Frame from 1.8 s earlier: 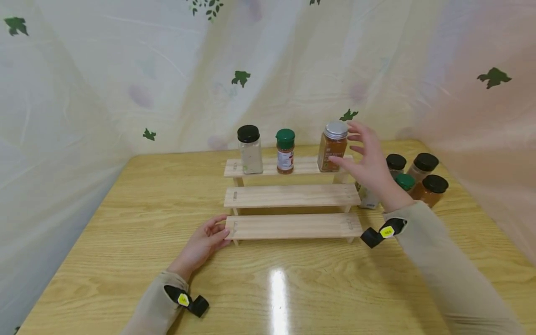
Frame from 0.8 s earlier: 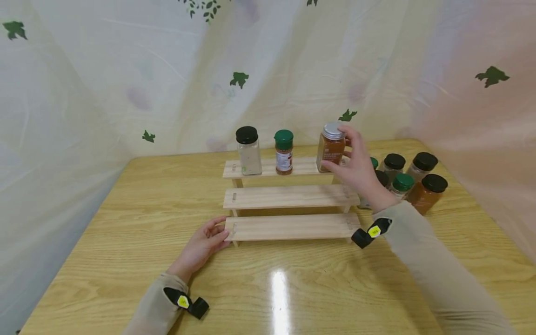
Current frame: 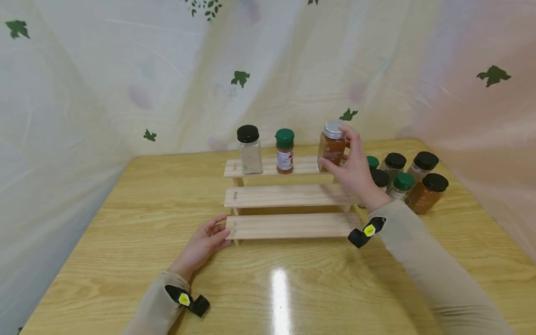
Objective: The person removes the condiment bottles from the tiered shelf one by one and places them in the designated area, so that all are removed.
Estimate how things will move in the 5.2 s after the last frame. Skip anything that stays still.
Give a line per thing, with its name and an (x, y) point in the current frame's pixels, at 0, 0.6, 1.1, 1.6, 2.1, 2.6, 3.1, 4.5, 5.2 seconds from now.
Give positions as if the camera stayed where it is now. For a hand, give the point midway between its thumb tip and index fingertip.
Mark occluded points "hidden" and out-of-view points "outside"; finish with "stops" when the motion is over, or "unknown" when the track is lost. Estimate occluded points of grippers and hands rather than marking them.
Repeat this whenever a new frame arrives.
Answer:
silver-lidded jar of orange-brown spice: (332, 146) (333, 149) (342, 157) (351, 170) (366, 186) (382, 198) (390, 209) stops
right hand: (331, 143) (332, 145) (343, 155) (353, 170) (367, 186) (384, 199) (391, 209) stops

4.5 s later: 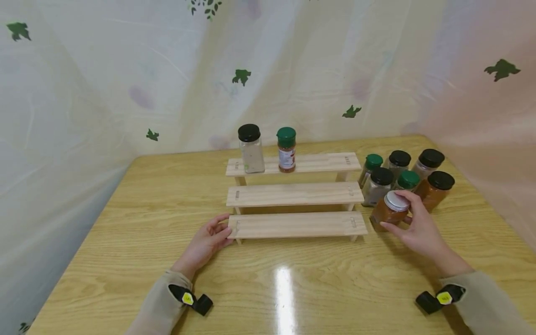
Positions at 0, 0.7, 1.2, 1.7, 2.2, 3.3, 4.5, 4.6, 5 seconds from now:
right hand: (390, 209) (391, 209) (392, 207) (401, 200) (399, 183) (315, 150) (288, 149) stops

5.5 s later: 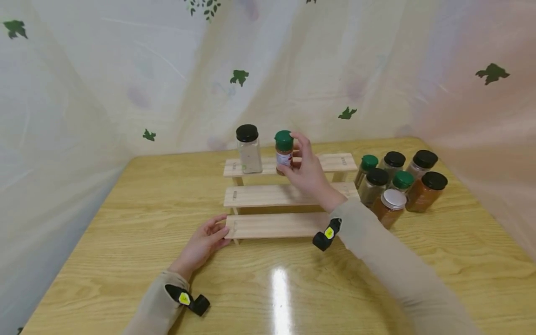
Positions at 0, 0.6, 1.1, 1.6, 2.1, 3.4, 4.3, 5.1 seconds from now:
green-capped red spice bottle with white label: (284, 153) (286, 160) (291, 172) (309, 186) (334, 196) (436, 187) (435, 200) (415, 210)
right hand: (285, 151) (287, 158) (293, 168) (314, 182) (341, 194) (447, 182) (443, 195) (419, 206)

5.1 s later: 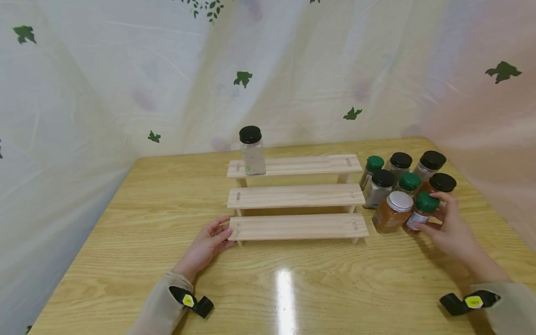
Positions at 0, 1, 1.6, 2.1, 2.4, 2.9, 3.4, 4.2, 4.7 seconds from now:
right hand: (425, 208) (421, 209) (432, 186) (397, 159) (354, 147) (299, 142) (263, 146) (252, 151) (250, 149)

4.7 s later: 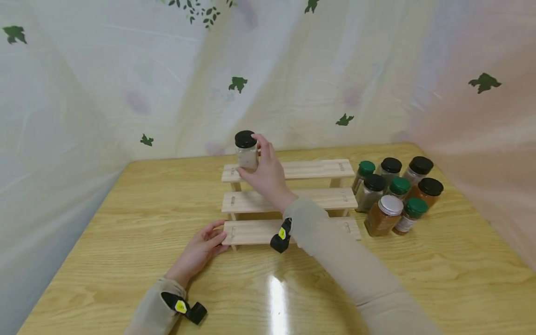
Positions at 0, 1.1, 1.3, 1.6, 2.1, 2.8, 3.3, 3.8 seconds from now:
black-lidded glass jar of pale powder: (247, 154) (259, 178) (266, 186) (286, 194) (338, 205) (427, 202) (473, 205) (447, 218)
right hand: (245, 152) (260, 178) (266, 186) (287, 196) (344, 206) (434, 208) (476, 201) (454, 211)

